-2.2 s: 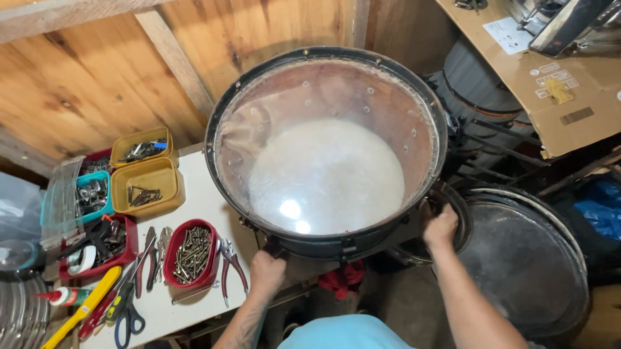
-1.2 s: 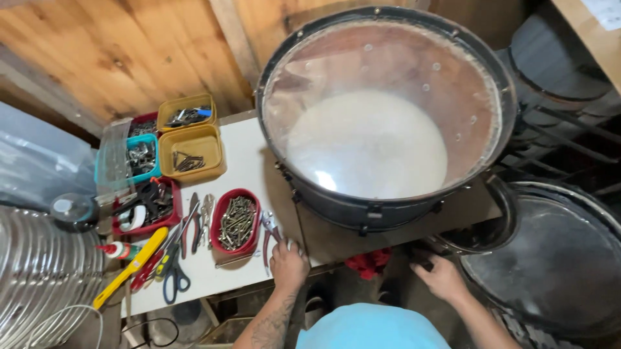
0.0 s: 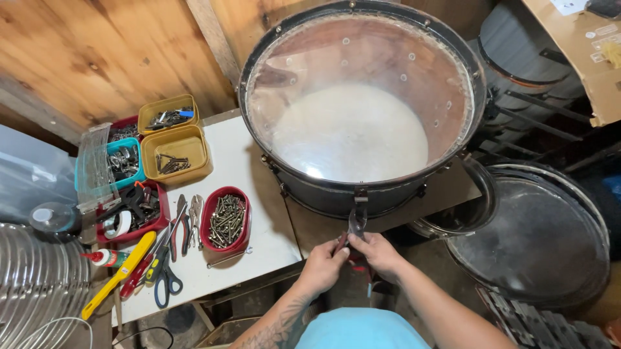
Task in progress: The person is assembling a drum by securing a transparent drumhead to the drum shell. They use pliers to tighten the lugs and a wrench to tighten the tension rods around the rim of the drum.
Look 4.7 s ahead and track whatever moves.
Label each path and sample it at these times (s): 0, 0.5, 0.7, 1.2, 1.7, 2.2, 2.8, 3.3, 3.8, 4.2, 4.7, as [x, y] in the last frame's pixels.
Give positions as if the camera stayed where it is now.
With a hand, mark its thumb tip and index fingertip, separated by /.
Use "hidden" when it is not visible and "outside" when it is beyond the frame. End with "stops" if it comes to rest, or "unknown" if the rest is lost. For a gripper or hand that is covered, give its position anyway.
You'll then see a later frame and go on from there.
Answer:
slip-joint pliers with red handles: [354, 235] [358, 230] [359, 230] [359, 232] [341, 237] [260, 225] [286, 221] stops
metal tension rod: hidden hidden hidden hidden hidden hidden hidden hidden [208, 216] [291, 213] [362, 199]
left hand: [346, 250]/[351, 248] [352, 241]/[356, 241] [352, 239]/[359, 242] [352, 238]/[359, 246] [335, 250]/[338, 252] [262, 224]/[269, 230] [218, 223]/[229, 215] [226, 224]/[229, 218] [216, 220]/[213, 214] [288, 215]/[285, 201] [361, 203]/[362, 199]
right hand: [349, 235]/[344, 245] [355, 227]/[342, 230] [360, 231]/[337, 231] [348, 220]/[346, 230] [354, 237]/[370, 252] [403, 191]/[409, 180] [400, 195]/[401, 170] [399, 199]/[400, 172] [399, 198]/[401, 171] [399, 200]/[402, 172] [401, 199]/[406, 171]

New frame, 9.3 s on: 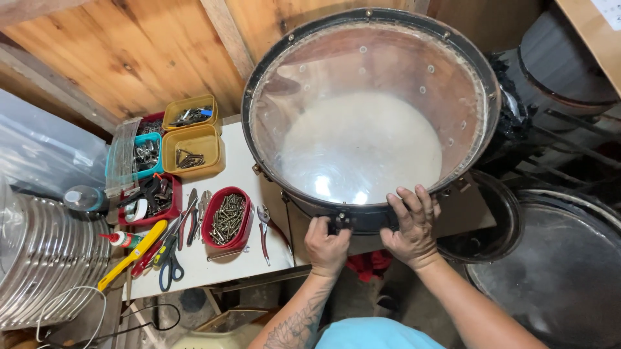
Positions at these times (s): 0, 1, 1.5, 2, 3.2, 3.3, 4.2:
left hand: [341, 226]/[334, 225] [343, 228]/[342, 229] [344, 228]/[342, 229] [343, 228]/[336, 226] [321, 208]/[320, 197] stops
right hand: [388, 224]/[387, 197] [389, 222]/[388, 197] [390, 222]/[388, 197] [389, 222]/[388, 198] [350, 230]/[357, 225] [345, 227]/[352, 223] [342, 228]/[351, 229]

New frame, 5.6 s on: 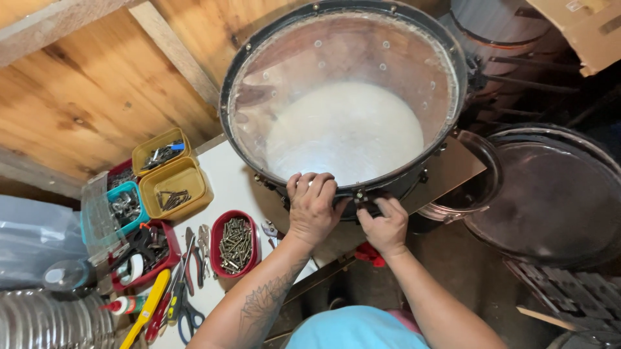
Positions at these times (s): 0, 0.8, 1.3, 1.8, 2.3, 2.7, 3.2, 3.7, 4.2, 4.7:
silver combination wrench: [236, 285] [236, 285] [236, 285] [236, 285] [238, 284] [239, 282] [263, 281] [365, 236] [397, 219] [401, 207]
left hand: [348, 198]/[335, 188] [351, 197]/[335, 190] [349, 196]/[334, 189] [346, 198]/[334, 189] [283, 203]/[282, 183] [254, 295]/[252, 275] [261, 292]/[257, 291] [369, 230]/[370, 228] [387, 205]/[382, 208] [387, 195]/[405, 197]
right hand: [363, 207]/[371, 204] [361, 204]/[366, 206] [363, 205]/[368, 204] [364, 206]/[369, 206] [364, 206]/[372, 209] [357, 198]/[383, 218] [358, 202]/[382, 215] [367, 208]/[384, 218] [379, 210]/[383, 210] [390, 212]/[395, 209]

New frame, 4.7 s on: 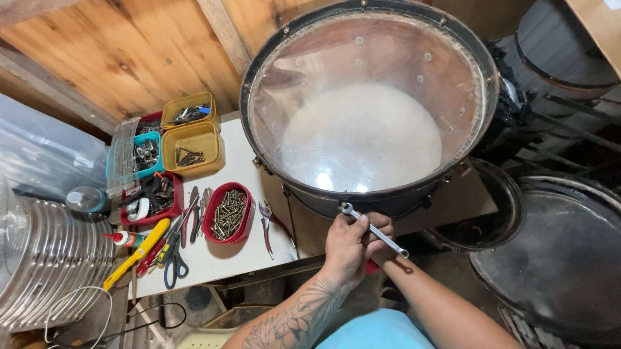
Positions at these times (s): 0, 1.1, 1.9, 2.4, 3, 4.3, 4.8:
silver combination wrench: [375, 230] [381, 222] [319, 216] [318, 219] [310, 222] [349, 248] [316, 222]
left hand: [367, 214]/[384, 221] [364, 207]/[367, 211] [330, 221]/[327, 215] [329, 219]/[325, 215] [320, 222]/[317, 218] [346, 225]/[345, 224] [319, 221]/[323, 219]
right hand: [375, 229]/[382, 227] [362, 231]/[367, 229] [355, 221]/[358, 222] [351, 216]/[353, 217] [355, 219]/[358, 218] [354, 223]/[361, 223] [349, 222]/[357, 219]

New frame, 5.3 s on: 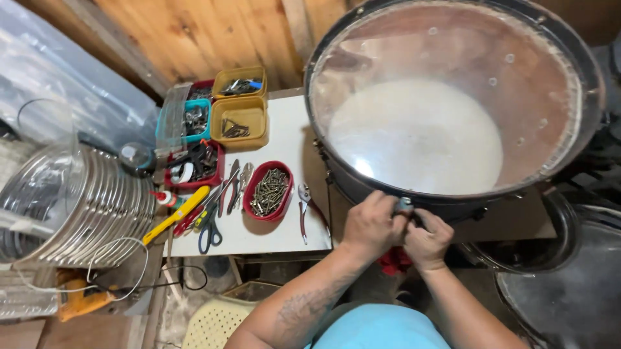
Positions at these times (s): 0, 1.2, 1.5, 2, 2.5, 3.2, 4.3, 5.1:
silver combination wrench: [396, 208] hidden hidden hidden [273, 205] [281, 214] [277, 212] [397, 211]
metal tension rod: hidden hidden hidden hidden [286, 182] [294, 192] [293, 192] [416, 206]
left hand: [403, 213]/[397, 205] [246, 180]/[240, 170] [250, 183]/[251, 178] [255, 179]/[251, 170] [287, 188]/[284, 174] [298, 195]/[288, 183] [294, 198]/[289, 185] [418, 210]/[425, 197]
right hand: [410, 216]/[412, 211] [406, 220]/[411, 216] [406, 225]/[414, 216] [403, 219]/[411, 228] [398, 217]/[408, 220] [399, 222]/[406, 222] [393, 217]/[404, 219] [407, 220]/[410, 225]

